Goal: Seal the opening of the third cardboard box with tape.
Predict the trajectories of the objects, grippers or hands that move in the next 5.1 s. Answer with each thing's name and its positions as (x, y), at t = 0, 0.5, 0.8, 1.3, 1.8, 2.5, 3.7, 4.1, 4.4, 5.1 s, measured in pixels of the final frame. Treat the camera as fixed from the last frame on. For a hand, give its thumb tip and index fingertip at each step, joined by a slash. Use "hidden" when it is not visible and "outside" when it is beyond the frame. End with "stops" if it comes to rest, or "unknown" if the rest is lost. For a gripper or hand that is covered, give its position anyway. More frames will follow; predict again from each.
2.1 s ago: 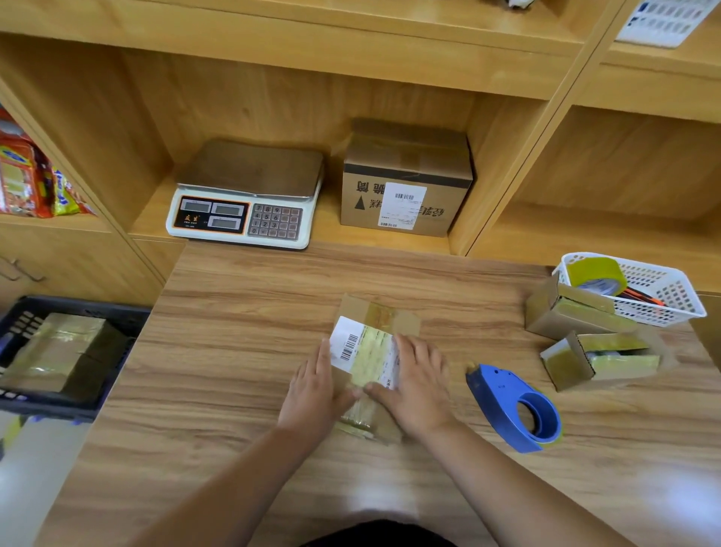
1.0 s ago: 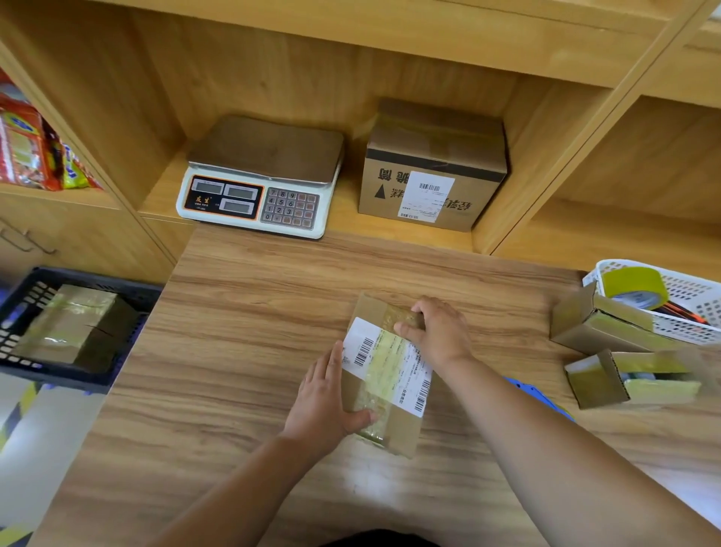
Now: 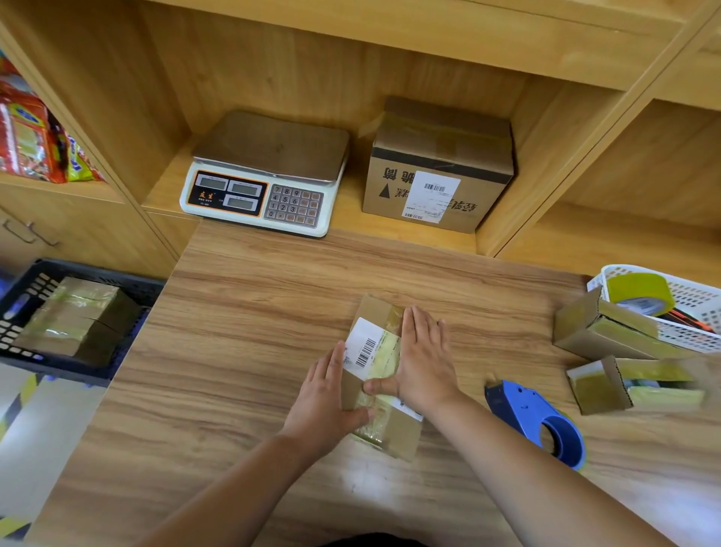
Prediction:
taped cardboard box with white shipping label: (382, 374) (383, 386) (383, 405) (382, 407) (385, 407) (380, 406) (407, 379) (417, 389) stops
left hand: (374, 406)/(335, 334) (364, 404)/(359, 328) (369, 394)/(357, 328) (385, 384)/(362, 335) (365, 364)/(361, 338) (352, 380)/(327, 365) (365, 339)/(308, 288) (422, 396)/(417, 292) (424, 394)/(427, 309) (429, 356)/(425, 322)
right hand: (355, 387)/(410, 305) (383, 355)/(432, 331) (427, 370)/(453, 383) (409, 377)/(441, 377) (435, 371)/(436, 377) (451, 373)/(440, 390) (417, 382)/(423, 349) (419, 398)/(451, 322) (419, 399)/(438, 323) (423, 356)/(442, 337)

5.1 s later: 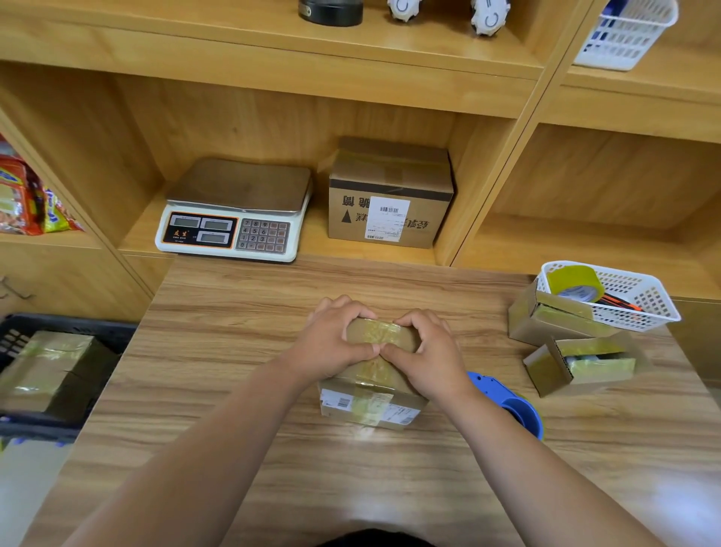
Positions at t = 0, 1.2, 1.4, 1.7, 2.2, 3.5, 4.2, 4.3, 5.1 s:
taped cardboard box with white shipping label: (374, 372) (375, 375) (374, 377) (372, 391) (368, 400) (347, 409) (344, 424) (344, 424) (350, 422)
left hand: (383, 343)/(378, 316) (369, 308)/(362, 324) (349, 306)/(348, 321) (343, 320)/(323, 337) (325, 396)/(332, 366) (315, 435)/(259, 414) (300, 409)/(254, 407) (300, 409)/(254, 407) (352, 375)/(312, 340)
right hand: (377, 345)/(392, 326) (392, 324)/(390, 326) (400, 321)/(393, 332) (406, 342)/(416, 343) (379, 448)/(381, 411) (375, 378)/(391, 336) (347, 382)/(351, 368) (342, 380)/(354, 366) (360, 373)/(365, 357)

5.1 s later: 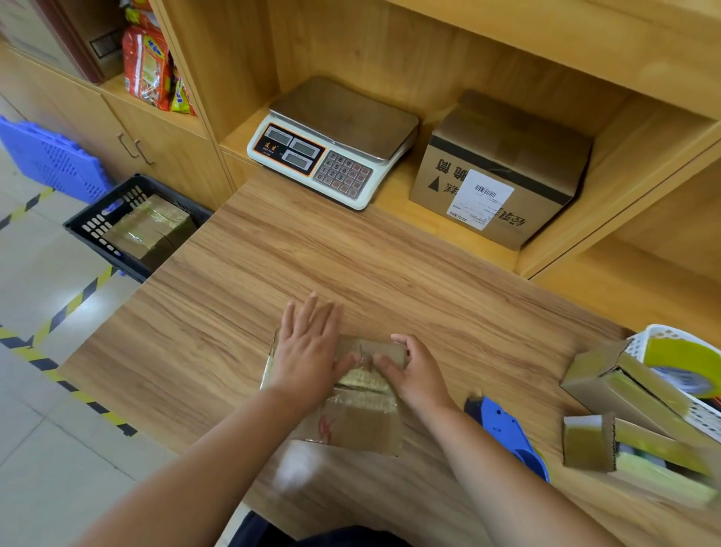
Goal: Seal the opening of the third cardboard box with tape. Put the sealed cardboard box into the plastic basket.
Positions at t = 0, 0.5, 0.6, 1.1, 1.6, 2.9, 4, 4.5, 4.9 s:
taped cardboard box with white shipping label: (340, 391) (339, 389) (339, 389) (332, 391) (297, 400) outside outside (17, 160) (96, 194)
left hand: (361, 350)/(338, 298) (362, 340)/(351, 332) (361, 341)/(350, 331) (287, 360)/(260, 321) (230, 443)/(229, 416) outside outside outside (78, 202)/(78, 204)
right hand: (370, 351)/(385, 337) (382, 351)/(377, 337) (386, 347)/(378, 336) (411, 379)/(403, 389) (350, 409)/(367, 388) outside outside (53, 158)/(59, 153) (124, 185)/(133, 179)

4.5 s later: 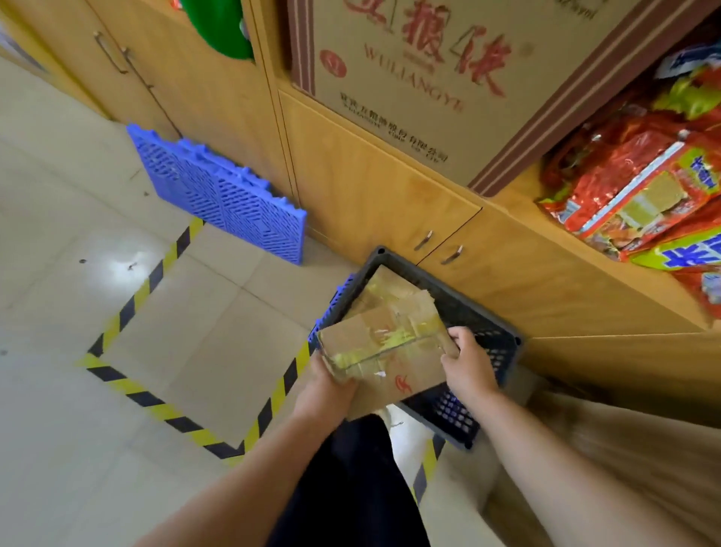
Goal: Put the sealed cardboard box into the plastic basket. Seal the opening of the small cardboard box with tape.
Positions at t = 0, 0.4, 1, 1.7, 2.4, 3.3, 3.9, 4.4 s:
taped cardboard box with white shipping label: (385, 353) (385, 321) (375, 303) (384, 303) stops
left hand: (362, 372)/(336, 345) (376, 343)/(363, 336) (381, 328)/(354, 324) (364, 311)/(365, 308) (431, 298)/(427, 290) outside outside outside
right hand: (446, 353)/(441, 335) (426, 307)/(424, 290) (405, 291)/(406, 268) (432, 310)/(421, 291) (510, 346)/(495, 329) outside unknown

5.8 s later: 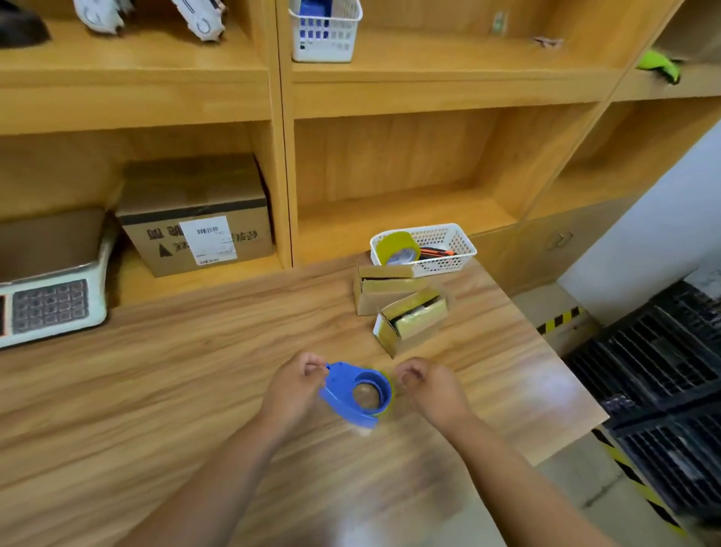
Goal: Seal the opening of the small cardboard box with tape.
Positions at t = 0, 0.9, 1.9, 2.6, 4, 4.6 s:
small cardboard box with green item inside: (411, 320) (413, 326) (260, 402) (262, 419) stops
left hand: (322, 370)/(326, 366) (392, 324)/(392, 337) (197, 430)/(210, 432) (231, 484)/(229, 436) (244, 440)/(221, 415) (228, 428)/(199, 399)
right hand: (405, 376)/(393, 376) (449, 306)/(445, 308) (301, 385)/(298, 377) (268, 400)/(263, 383) (279, 381)/(266, 368) (287, 410)/(278, 397)

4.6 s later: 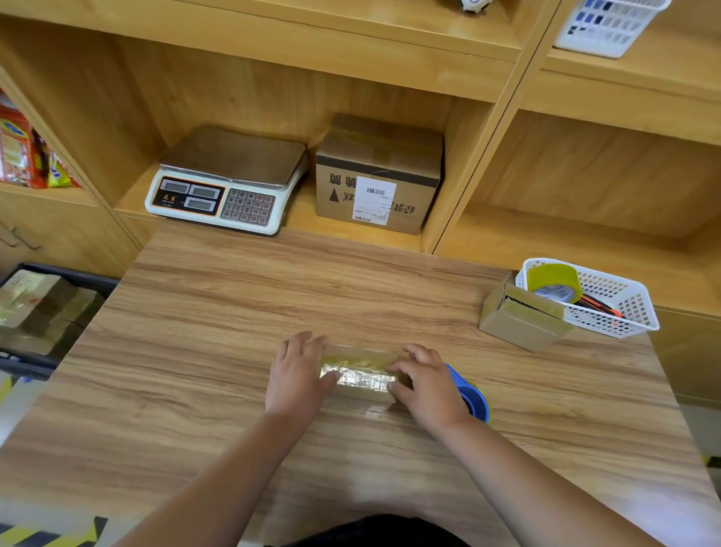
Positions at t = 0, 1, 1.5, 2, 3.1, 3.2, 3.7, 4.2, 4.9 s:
blue tape dispenser: (467, 398) (467, 398) (467, 398) (444, 388) (454, 370) (451, 369) (442, 375) (432, 379) (410, 374)
left hand: (336, 369)/(324, 333) (334, 365)/(317, 331) (384, 391)/(362, 326) (387, 399)/(365, 327) (364, 357)/(362, 322) (365, 347)/(362, 314) (400, 346)/(407, 336) (380, 343)/(384, 352) (323, 347)/(324, 354)
right hand: (388, 383)/(384, 367) (390, 391)/(383, 368) (398, 397)/(399, 357) (431, 400)/(430, 381) (472, 404)/(468, 392) (473, 409)/(468, 396) (470, 415)/(464, 401) (471, 411)/(458, 398) (417, 360)/(444, 378)

